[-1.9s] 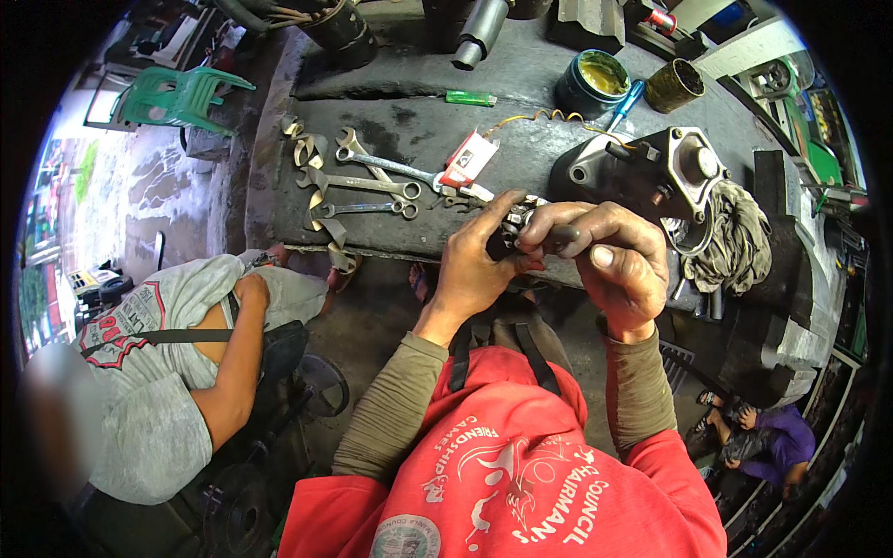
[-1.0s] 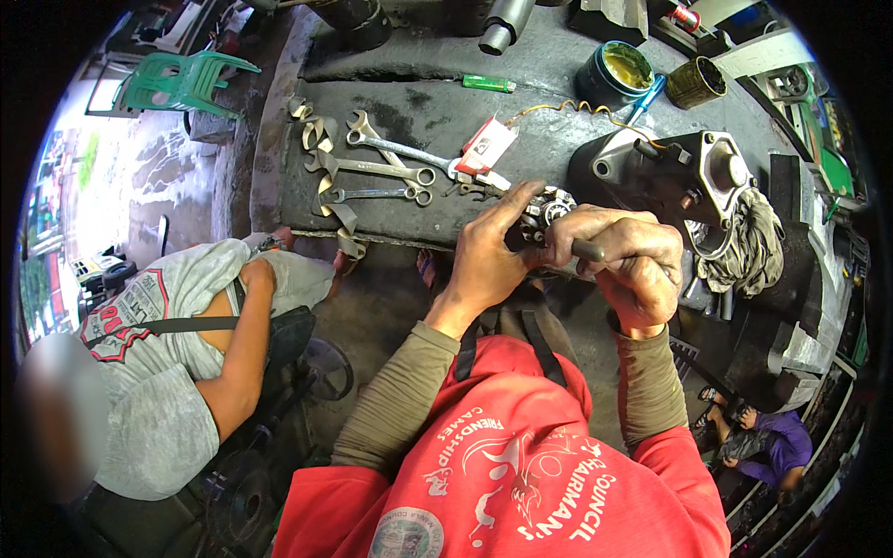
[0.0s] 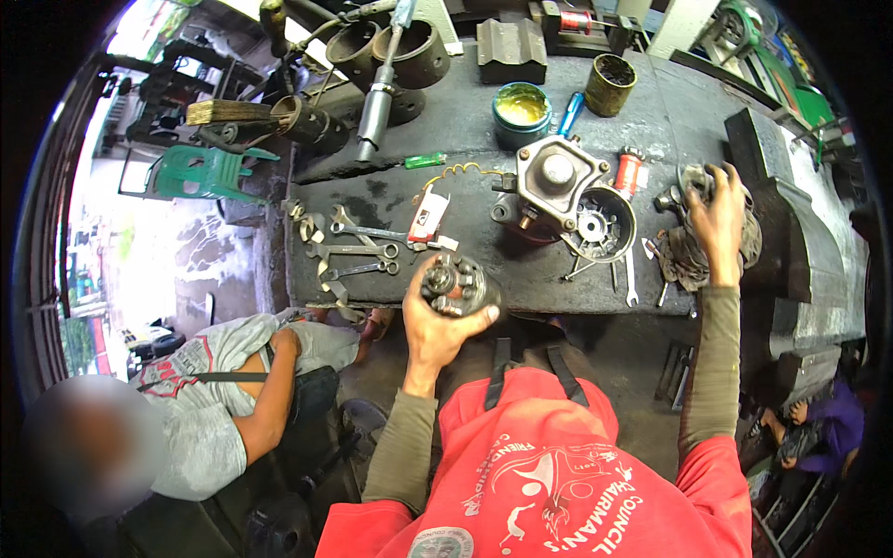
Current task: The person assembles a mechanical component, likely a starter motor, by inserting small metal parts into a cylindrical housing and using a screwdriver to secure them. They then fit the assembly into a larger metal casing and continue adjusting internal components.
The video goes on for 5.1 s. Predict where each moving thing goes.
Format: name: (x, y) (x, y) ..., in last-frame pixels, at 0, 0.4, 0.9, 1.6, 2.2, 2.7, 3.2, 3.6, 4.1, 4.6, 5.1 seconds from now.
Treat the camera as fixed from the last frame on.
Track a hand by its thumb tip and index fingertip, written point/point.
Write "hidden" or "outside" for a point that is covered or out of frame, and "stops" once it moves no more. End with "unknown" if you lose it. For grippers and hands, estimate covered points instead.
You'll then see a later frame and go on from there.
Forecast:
cylindrical motor body with armature and brush holder: (458, 286) (501, 374) (497, 389) (526, 389) (527, 386) (528, 393) (534, 389) (528, 399) (530, 402) (537, 406) (543, 400)
left hand: (497, 311)/(456, 259) (543, 409)/(493, 327) (505, 452)/(503, 336) (551, 445)/(524, 332) (560, 428)/(525, 344) (550, 428)/(518, 345) (501, 404)/(502, 374) (490, 405)/(501, 402) (480, 408)/(501, 402) (499, 421)/(508, 415) (548, 472)/(512, 343)
right hand: (696, 189)/(712, 169) (538, 404)/(535, 312) (504, 404)/(522, 316) (498, 405)/(533, 322) (501, 432)/(528, 326) (498, 439)/(524, 338) (498, 440)/(521, 334) (496, 456)/(516, 347) (501, 453)/(514, 349) (511, 462)/(510, 356) (528, 464)/(520, 360)

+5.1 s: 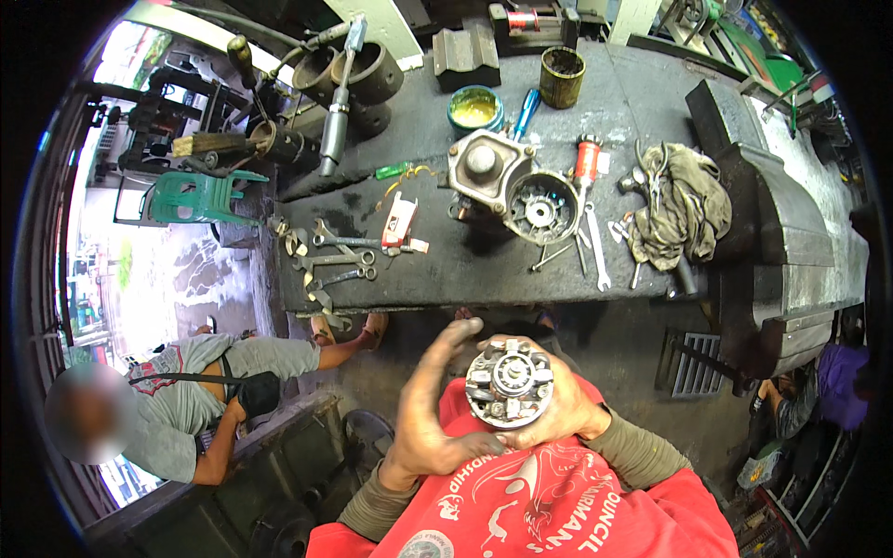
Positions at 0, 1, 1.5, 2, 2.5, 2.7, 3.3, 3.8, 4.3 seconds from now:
cylindrical motor body with armature and brush holder: (508, 385) (443, 278) (440, 279) (437, 279) (432, 276) stops
left hand: (510, 452)/(467, 328) (478, 295)/(441, 253) (474, 297)/(439, 256) (466, 306)/(437, 255) (464, 295)/(416, 259) (461, 298)/(419, 262) (454, 293)/(424, 251) stops
right hand: (498, 449)/(483, 347) (547, 118)/(531, 101) (521, 113)/(506, 106) (515, 107)/(492, 107) (508, 96)/(482, 83) (529, 99)/(502, 65) (466, 305)/(452, 262) (464, 310)/(444, 259) (464, 304)/(443, 259)

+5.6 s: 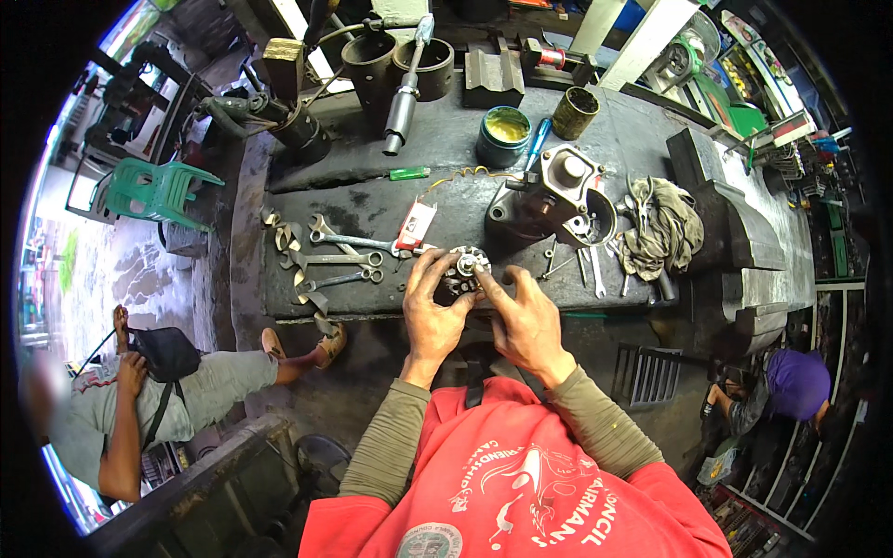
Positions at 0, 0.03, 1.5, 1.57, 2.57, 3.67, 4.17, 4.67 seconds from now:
left hand: (479, 294)/(457, 256) (479, 294)/(456, 256) (422, 344)/(373, 323) (420, 356)/(373, 339) (659, 234)/(657, 224) (551, 210)/(579, 123) (433, 296)/(389, 253) (486, 300)/(448, 260)
right hand: (497, 311)/(479, 264) (497, 310)/(481, 262) (544, 164)/(515, 137) (539, 165)/(508, 139) (664, 242)/(668, 246) (610, 300)/(622, 275) (561, 333)/(565, 304) (574, 302)/(575, 280)

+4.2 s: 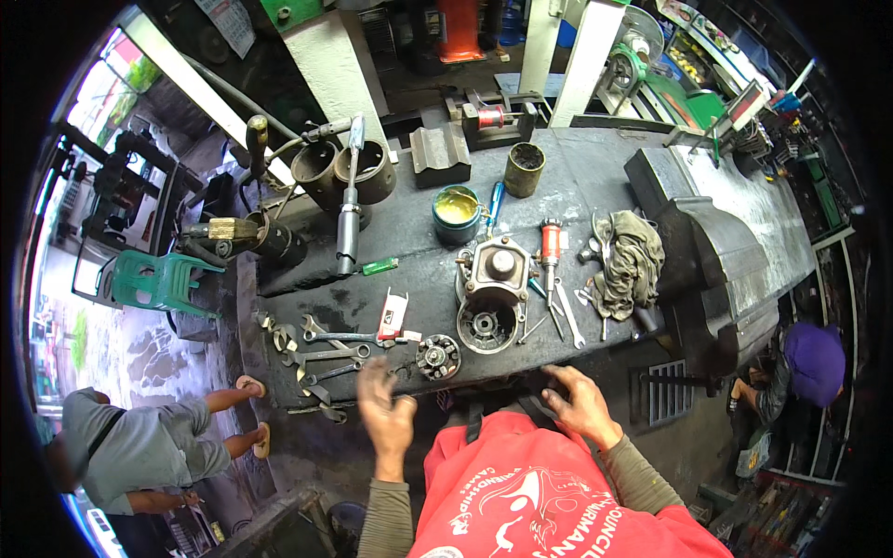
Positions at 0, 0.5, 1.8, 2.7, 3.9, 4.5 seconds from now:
cylindrical motor body with armature and brush holder: (437, 359) (434, 367) (570, 422) (574, 380) (517, 345) (510, 340)
left hand: (416, 386)/(372, 352) (467, 379)/(427, 349) (562, 472)/(559, 356) (504, 378)/(568, 357) (464, 365)/(555, 349) (462, 355)/(566, 337)
right hand: (545, 395)/(545, 367) (548, 369)/(546, 347) (614, 436)/(540, 393) (576, 461)/(613, 373) (549, 370)/(512, 324) (524, 356)/(486, 306)

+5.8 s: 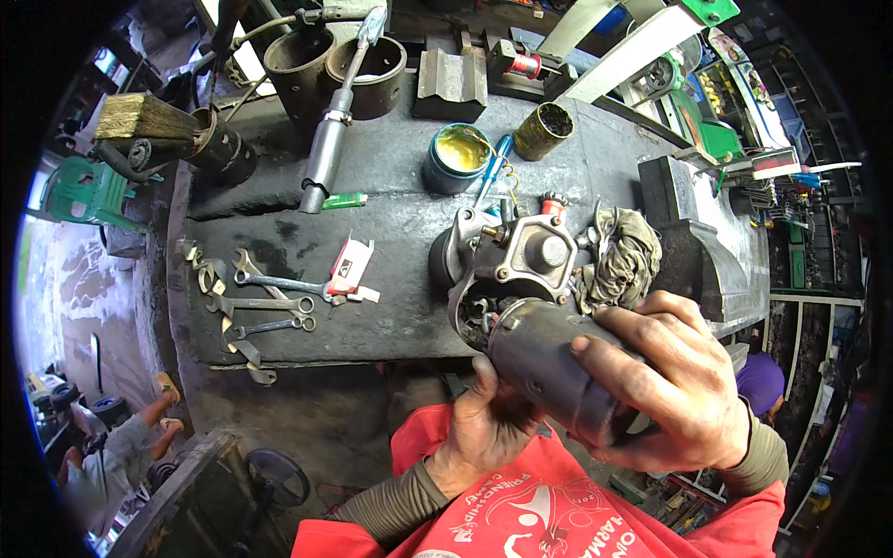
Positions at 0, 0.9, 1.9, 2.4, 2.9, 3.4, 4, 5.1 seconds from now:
cylindrical motor body with armature and brush holder: (561, 368) (529, 345) (529, 330) (504, 322) (461, 313) (431, 306) hidden (393, 266)
starter gear housing with solenoid and yellow wire: (516, 272) (516, 272) (517, 248) (520, 267) hidden hidden (477, 225) (444, 232)
left hand: (471, 356)/(544, 333) (459, 345)/(527, 320) (563, 347)/(509, 271) (555, 367)/(446, 256) (444, 332)/(401, 285) (490, 329)/(414, 264) (468, 299)/(454, 261) (438, 281)/(374, 222)
right hand: (597, 423)/(582, 351) (569, 394)/(522, 313) (621, 384)/(656, 181) (678, 205)/(648, 159) (569, 388)/(533, 316) (348, 333)/(370, 293) (383, 332)/(382, 287) (464, 278)/(468, 193)

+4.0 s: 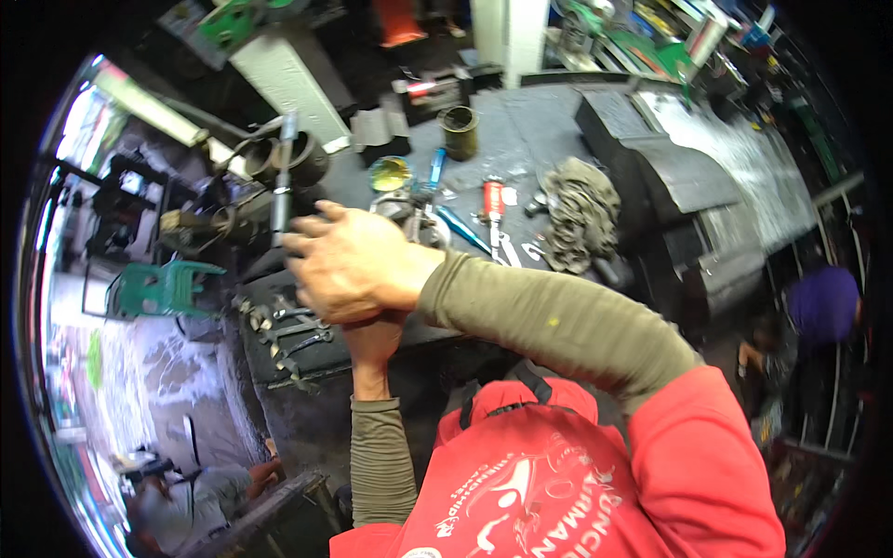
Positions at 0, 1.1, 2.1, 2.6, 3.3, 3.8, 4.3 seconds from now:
cylindrical motor body with armature and brush holder: hidden (336, 264) (394, 358) hidden hidden hidden hidden
starter gear housing with solenoid and yellow wire: (412, 223) (387, 235) (402, 318) (397, 320) (410, 309) (417, 290) (404, 293)
small metal screw: hidden hidden hidden hidden (516, 229) (362, 334) (353, 329)
left hand: (409, 277)/(380, 250) (354, 262)/(318, 241) (368, 325)/(409, 327) (392, 354)/(358, 304) (397, 357)/(365, 300) (390, 353)/(371, 289) (388, 354)/(368, 286)
right hand: (307, 293)/(310, 271) (394, 261)/(394, 203) (369, 302)/(396, 261) (489, 236)/(491, 228) (508, 233)/(506, 208) (379, 331)/(363, 318) (373, 339)/(359, 329)

